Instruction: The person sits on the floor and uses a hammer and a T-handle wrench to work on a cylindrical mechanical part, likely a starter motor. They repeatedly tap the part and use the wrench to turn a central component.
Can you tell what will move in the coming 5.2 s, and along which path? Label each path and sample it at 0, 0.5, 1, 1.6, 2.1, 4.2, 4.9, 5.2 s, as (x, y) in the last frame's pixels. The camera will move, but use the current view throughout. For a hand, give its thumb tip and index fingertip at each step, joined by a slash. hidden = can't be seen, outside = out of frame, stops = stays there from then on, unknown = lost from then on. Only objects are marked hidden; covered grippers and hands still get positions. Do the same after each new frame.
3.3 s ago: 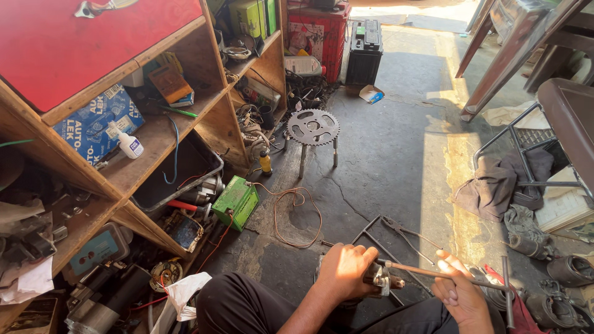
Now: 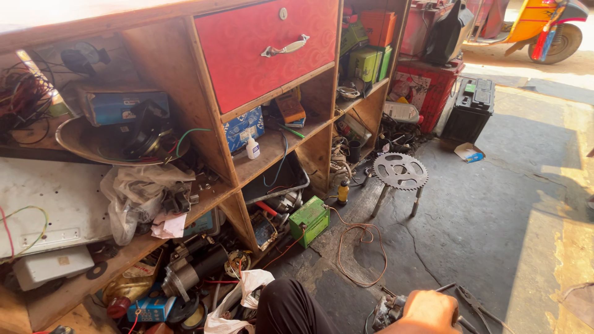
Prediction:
starter motor body: (394, 312) (393, 310) outside outside outside (424, 317) (414, 326) (421, 333)
left hand: (463, 329)/(455, 318) (463, 329)/(459, 314) outside/(448, 325) outside/(450, 322) outside/(450, 321) outside/(449, 313) outside/(443, 314) outside/(436, 314)

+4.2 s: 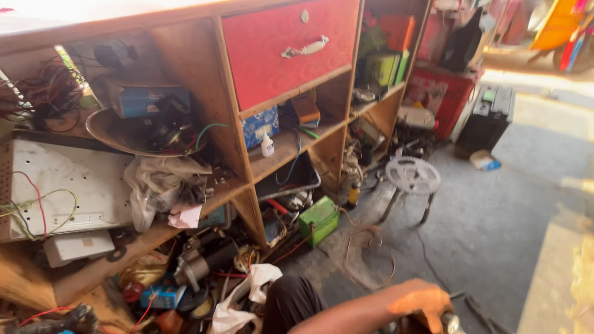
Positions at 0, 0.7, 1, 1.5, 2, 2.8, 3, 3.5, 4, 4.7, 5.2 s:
starter motor body: (432, 325) (422, 332) outside outside outside outside stops
cylindrical starter solenoid: hidden hidden hidden (435, 320) (441, 319) (430, 313) (430, 313) (430, 312) (429, 312) (428, 311) (424, 300)
left hand: outside/(458, 323) outside/(451, 323) outside/(443, 323) outside/(445, 318) outside/(447, 307) outside/(451, 311) outside/(449, 313) outside/(449, 310) outside/(448, 309) outside/(447, 311) (431, 325)/(440, 298)

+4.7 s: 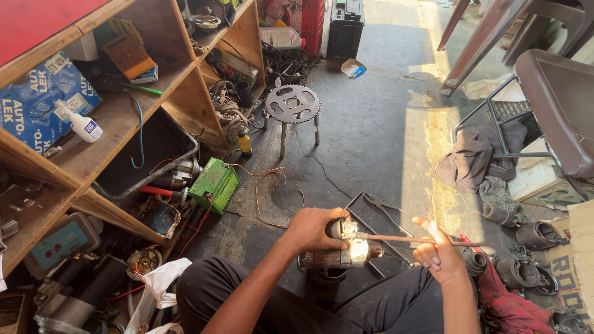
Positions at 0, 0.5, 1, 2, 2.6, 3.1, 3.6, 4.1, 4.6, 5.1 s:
T-handle socket wrench: (418, 240) (408, 241) (429, 243) hidden (391, 239) stops
starter motor body: (338, 253) (338, 253) (333, 248) (333, 248) (322, 254) (333, 258) (337, 250) (341, 250) stops
cylindrical starter solenoid: (331, 228) (325, 220) (293, 212) (306, 246) (295, 255) (288, 260) stops
left hand: (346, 251)/(347, 218) (337, 237)/(339, 210) (289, 195)/(297, 194) (327, 255)/(317, 233) (295, 248)/(289, 228) (347, 283)/(321, 237) (344, 282)/(343, 234) (342, 282)/(344, 228) (345, 278)/(342, 223) (344, 277)/(341, 223)
right hand: (431, 225)/(416, 223) (428, 232)/(427, 230) (455, 219)/(441, 233) (389, 235)/(384, 222) (361, 210)/(350, 230) (387, 223)/(371, 239) (387, 251)/(365, 245) (370, 269)/(360, 259) (364, 260)/(358, 253) (363, 261)/(359, 249)

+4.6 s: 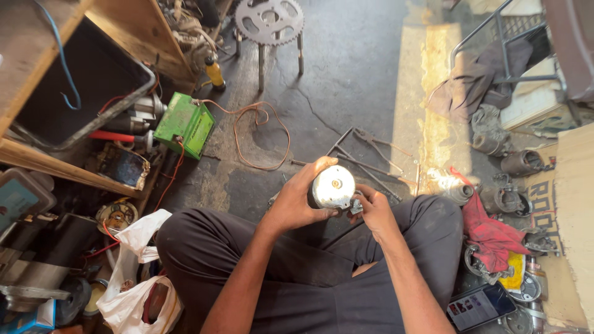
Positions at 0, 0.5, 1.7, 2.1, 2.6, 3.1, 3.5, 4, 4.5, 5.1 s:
starter motor body: (334, 189) (337, 188) (345, 198) (342, 194) (345, 196) (351, 198) (346, 199) (350, 199) (346, 199) (341, 198)
left hand: (336, 216)/(333, 159) (335, 215)/(332, 159) (364, 201)/(365, 185) (365, 191)/(358, 181) (351, 204)/(349, 192) (352, 166)/(351, 160) (351, 165)/(344, 162) stops
right hand: (353, 195)/(346, 188) (352, 196)/(347, 184) (357, 181)/(359, 174) (340, 185)/(347, 173) (353, 180)/(352, 172) (344, 205)/(357, 192) (359, 209)/(356, 205) (379, 210)/(390, 185) (350, 207)/(352, 215) (352, 192)/(344, 211)

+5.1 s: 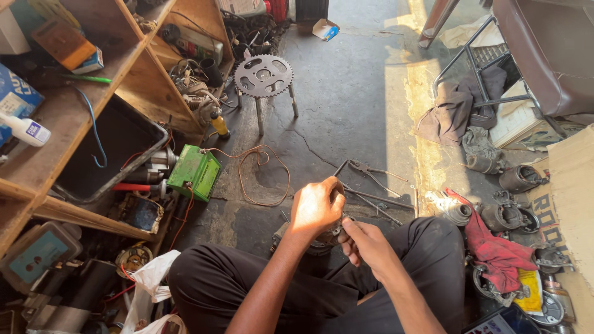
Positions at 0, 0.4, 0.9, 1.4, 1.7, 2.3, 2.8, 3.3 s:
right hand: (351, 221)/(345, 241) (346, 233)/(346, 228) (348, 227)/(351, 243) (361, 241)/(367, 239) (350, 232)/(359, 223) (349, 237)/(353, 229) (361, 241)/(369, 239) (349, 235)/(353, 228)

